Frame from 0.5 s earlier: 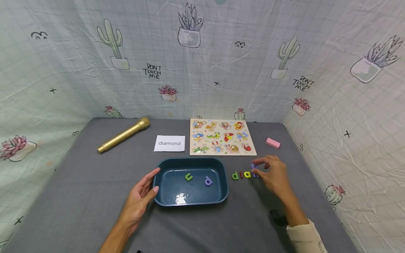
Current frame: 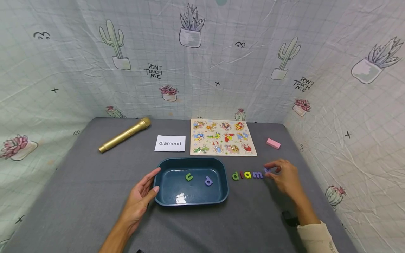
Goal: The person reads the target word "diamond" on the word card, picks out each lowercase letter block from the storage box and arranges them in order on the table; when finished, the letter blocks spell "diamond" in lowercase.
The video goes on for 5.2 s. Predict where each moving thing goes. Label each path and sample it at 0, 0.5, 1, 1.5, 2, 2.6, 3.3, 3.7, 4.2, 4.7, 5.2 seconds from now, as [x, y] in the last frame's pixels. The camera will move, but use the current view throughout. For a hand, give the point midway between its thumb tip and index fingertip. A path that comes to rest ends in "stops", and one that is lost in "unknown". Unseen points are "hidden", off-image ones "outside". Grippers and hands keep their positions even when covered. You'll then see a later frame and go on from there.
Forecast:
right hand: [264, 171] [265, 176] [265, 176] [264, 171] [242, 163] [203, 166] [185, 173] [184, 175] [187, 178] [185, 183] [185, 185]

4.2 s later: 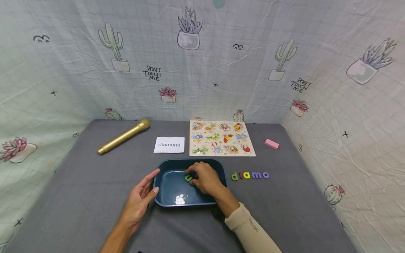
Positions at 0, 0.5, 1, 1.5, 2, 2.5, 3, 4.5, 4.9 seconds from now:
green letter n block: [189, 178] [187, 182] [187, 183] [185, 182] [183, 175] [196, 167] [216, 163] [272, 168] [275, 173]
right hand: [186, 179] [185, 184] [184, 186] [182, 183] [180, 176] [194, 168] [214, 165] [270, 169] [274, 175]

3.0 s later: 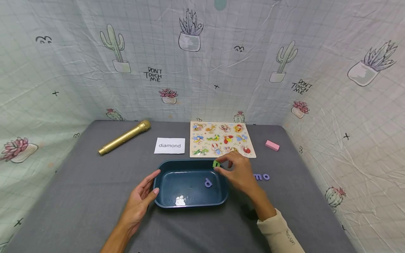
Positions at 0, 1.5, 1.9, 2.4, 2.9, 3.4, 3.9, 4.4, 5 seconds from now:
green letter n block: [216, 164] [272, 169] [275, 174] stops
right hand: [215, 166] [271, 171] [274, 176] [273, 177] [271, 170] [251, 169] [220, 179] [205, 184] [204, 184]

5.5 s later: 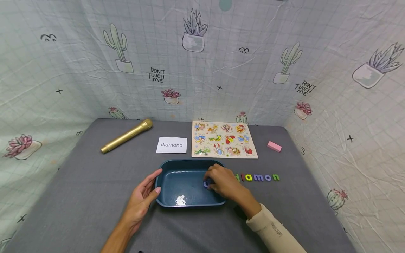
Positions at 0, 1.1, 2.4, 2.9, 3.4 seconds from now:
purple letter d block: [206, 183] [227, 171] [266, 170] [280, 172] [287, 174]
right hand: [205, 185] [225, 173] [264, 172] [279, 174] [286, 176]

